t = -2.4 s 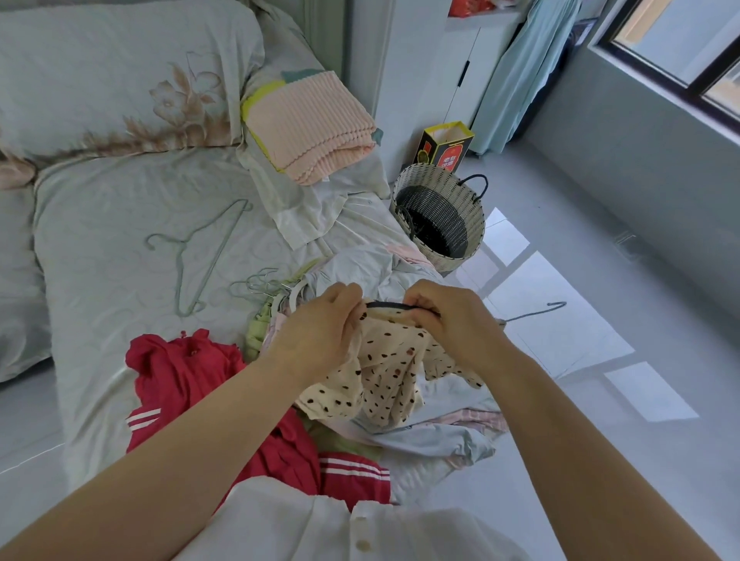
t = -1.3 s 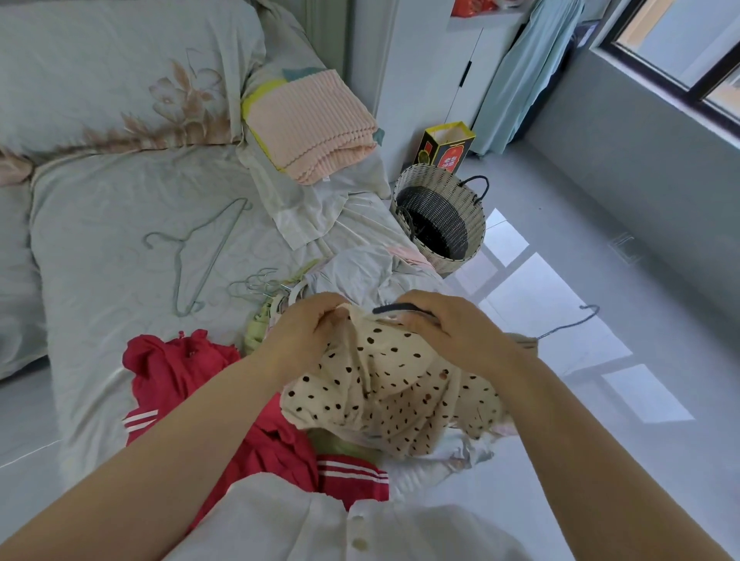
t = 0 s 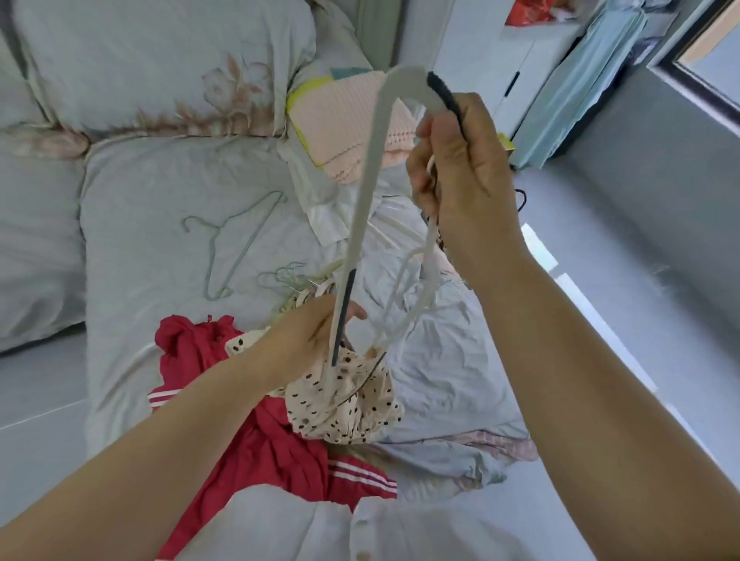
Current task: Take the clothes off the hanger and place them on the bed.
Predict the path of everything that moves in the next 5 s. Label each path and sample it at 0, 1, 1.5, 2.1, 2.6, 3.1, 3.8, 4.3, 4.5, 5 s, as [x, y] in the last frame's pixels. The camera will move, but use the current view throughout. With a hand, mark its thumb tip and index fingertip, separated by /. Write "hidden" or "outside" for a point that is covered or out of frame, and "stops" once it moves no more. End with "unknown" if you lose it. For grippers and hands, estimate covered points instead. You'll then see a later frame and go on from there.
cream polka-dot blouse: [341, 399] [290, 387] [290, 387] [284, 387] [243, 461] [255, 415] [268, 426] stops
white hanger with black grips: [387, 243] [270, 307] [264, 289] [247, 250] stops
light gray jacket with black visor: [439, 359] [439, 359] [439, 359] [439, 359] [439, 359] [439, 359] [428, 334] [462, 371] [435, 376] [378, 416]
white hanger with black grips: hidden hidden [315, 290] [315, 290] [315, 290] [315, 290] [360, 295] [401, 239] [420, 297] [363, 379]
left hand: [348, 304]/[366, 318] [234, 307]/[241, 310] [217, 310]/[209, 310] [197, 371]/[200, 375] [170, 404]/[172, 417] [194, 366]/[180, 341] [245, 339]/[215, 307] [376, 238]/[375, 234] [347, 285]/[343, 275] [317, 328]/[324, 328]
right hand: [430, 120]/[416, 140] [315, 356]/[330, 348] [311, 269]/[315, 272] [245, 289]/[253, 276] [296, 424]/[295, 428] [327, 333]/[332, 319] [371, 322]/[361, 312] [428, 272]/[432, 287] [449, 317]/[461, 332] [367, 354]/[373, 389]

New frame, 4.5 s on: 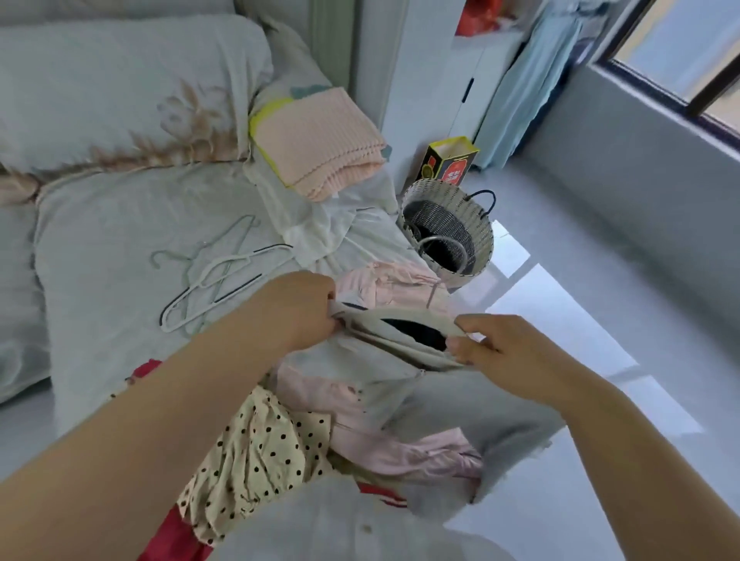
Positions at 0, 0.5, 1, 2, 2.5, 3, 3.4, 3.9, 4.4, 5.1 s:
light gray jacket with black visor: [434, 387] [382, 460] [430, 444] [433, 431] [446, 415] [368, 430] [319, 420] [322, 402] [311, 373] [270, 365]
white hanger with black grips: [416, 318] [367, 399] [440, 388] [434, 364] [481, 366] [414, 238] [370, 347] [235, 287] stops
left hand: [336, 311]/[331, 301] [309, 359]/[316, 358] [297, 340]/[307, 333] [360, 335]/[355, 346] [308, 324]/[315, 329] [327, 352]/[325, 329] [228, 415]/[226, 414] [214, 412]/[211, 412] [208, 335]/[219, 320] [85, 300]/[98, 257]
right hand: [446, 333]/[460, 346] [366, 381]/[377, 418] [433, 377]/[455, 424] [450, 368]/[467, 405] [512, 357]/[522, 397] [482, 265]/[454, 264] [329, 309]/[324, 308] [240, 227]/[227, 224] [306, 398]/[309, 377] [152, 302]/[173, 276]

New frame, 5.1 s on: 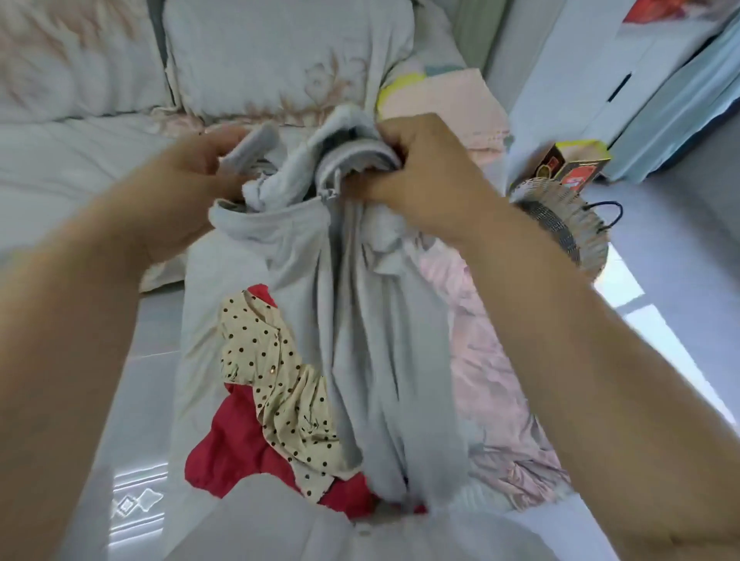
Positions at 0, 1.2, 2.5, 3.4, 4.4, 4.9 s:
light gray jacket with black visor: [370, 301] [324, 426] stops
pink hooded jacket: [486, 347] [486, 347] [562, 391] [463, 407] [415, 421] [392, 403]
green wire hanger: hidden hidden [570, 309] [512, 339] [607, 259] [500, 387]
left hand: [276, 187]/[285, 160] [392, 322]/[386, 312] [532, 232]/[523, 172] [438, 315]/[491, 321] [379, 336]/[404, 337] [338, 335]/[336, 326]
right hand: [326, 197]/[339, 184] [405, 398]/[416, 389] [556, 284]/[530, 295] [541, 345]/[524, 368] outside/[712, 312] [472, 304]/[465, 313]

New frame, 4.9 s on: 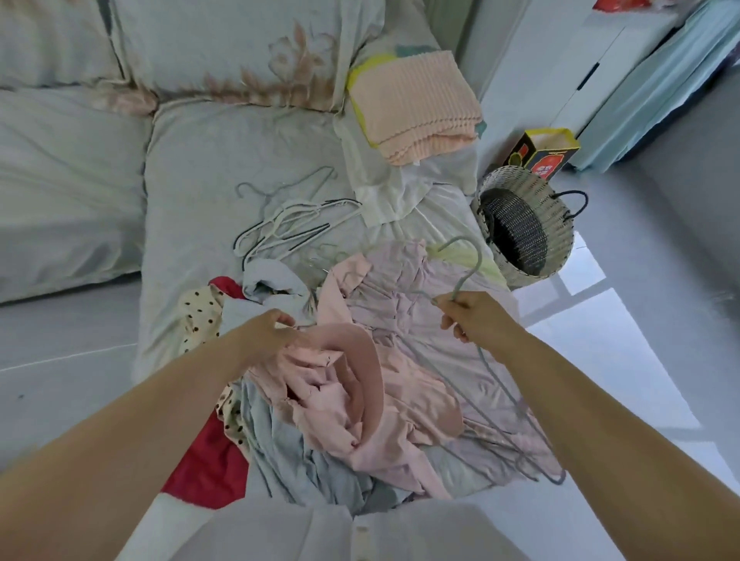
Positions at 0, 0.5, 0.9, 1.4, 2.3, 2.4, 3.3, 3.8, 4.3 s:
pink hooded jacket: [358, 399] [340, 380] [330, 385] [317, 363] [291, 361] [281, 365] [289, 394] stops
green wire hanger: [468, 376] [301, 198] stops
lilac zip jacket: [434, 330] [434, 330] [434, 330] [434, 330] [434, 330] [434, 330] [434, 330] [451, 338] [537, 341]
white hanger with black grips: [337, 282] [337, 282] [337, 282] [337, 282] [337, 282] [337, 282] [337, 282] [427, 269] [524, 278]
left hand: [301, 333]/[299, 323] [245, 383]/[269, 328] [240, 329]/[248, 335] [261, 299]/[267, 304] unknown
right hand: [438, 298]/[432, 306] [343, 159]/[334, 137] [343, 377]/[346, 330] [277, 400]/[312, 328] [294, 250]/[287, 208] [308, 259]/[312, 237] [333, 303]/[338, 291] [411, 269]/[404, 274] [516, 213]/[516, 260]

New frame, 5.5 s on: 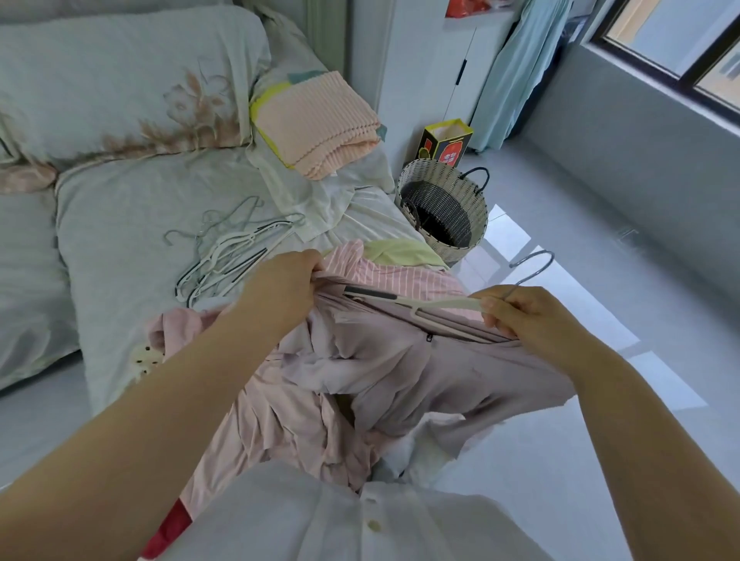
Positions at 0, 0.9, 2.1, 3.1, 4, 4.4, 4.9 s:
lilac zip jacket: [428, 370] [427, 372] [441, 353] [326, 396] [302, 390] [318, 371] [274, 393]
white hanger with black grips: [445, 307] [408, 346] [498, 304] [319, 274] [246, 252] stops
left hand: [307, 277]/[315, 274] [331, 361]/[323, 354] [338, 311]/[353, 301] [216, 363]/[227, 338] [217, 332]/[247, 304] [224, 389]/[251, 349] [181, 320]/[184, 301]
right hand: [480, 300]/[486, 331] [390, 330]/[396, 328] [514, 290]/[528, 318] [312, 251]/[314, 259] [310, 382]/[303, 369] [360, 358]/[347, 359] [284, 302]/[269, 295]

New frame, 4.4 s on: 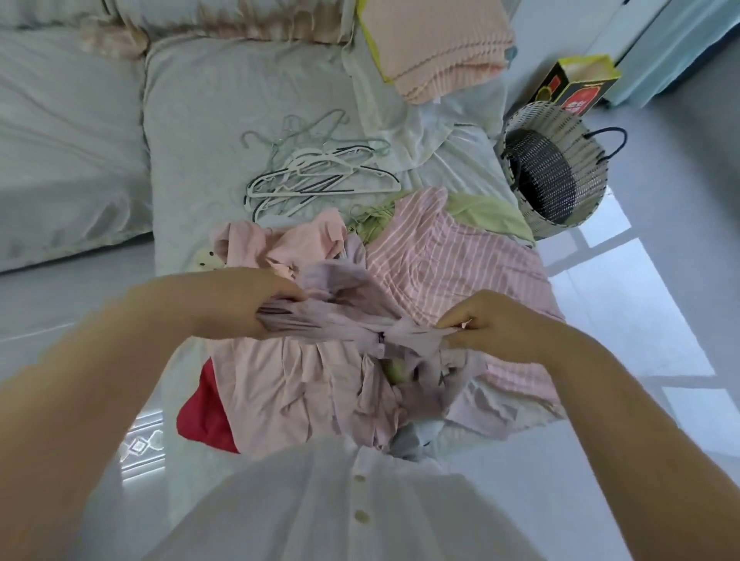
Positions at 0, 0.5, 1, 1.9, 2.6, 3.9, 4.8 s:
lilac zip jacket: [376, 330] [326, 337] [325, 352] stops
pink striped shirt: [462, 272] [462, 272] [462, 272] [441, 264] [715, 413] [440, 342] [413, 342]
green wire hanger: hidden hidden hidden [441, 208] outside [631, 187] [400, 200]
left hand: [284, 337]/[319, 298] [251, 247]/[257, 223] [316, 306]/[304, 264] [297, 342]/[295, 297] [704, 147]/[653, 131] [416, 272]/[405, 284] [301, 212]/[305, 223]
right hand: [438, 344]/[422, 340] [362, 252]/[347, 239] [374, 259]/[371, 245] [433, 224]/[423, 220] outside outside/[673, 237] [402, 178]/[405, 169]

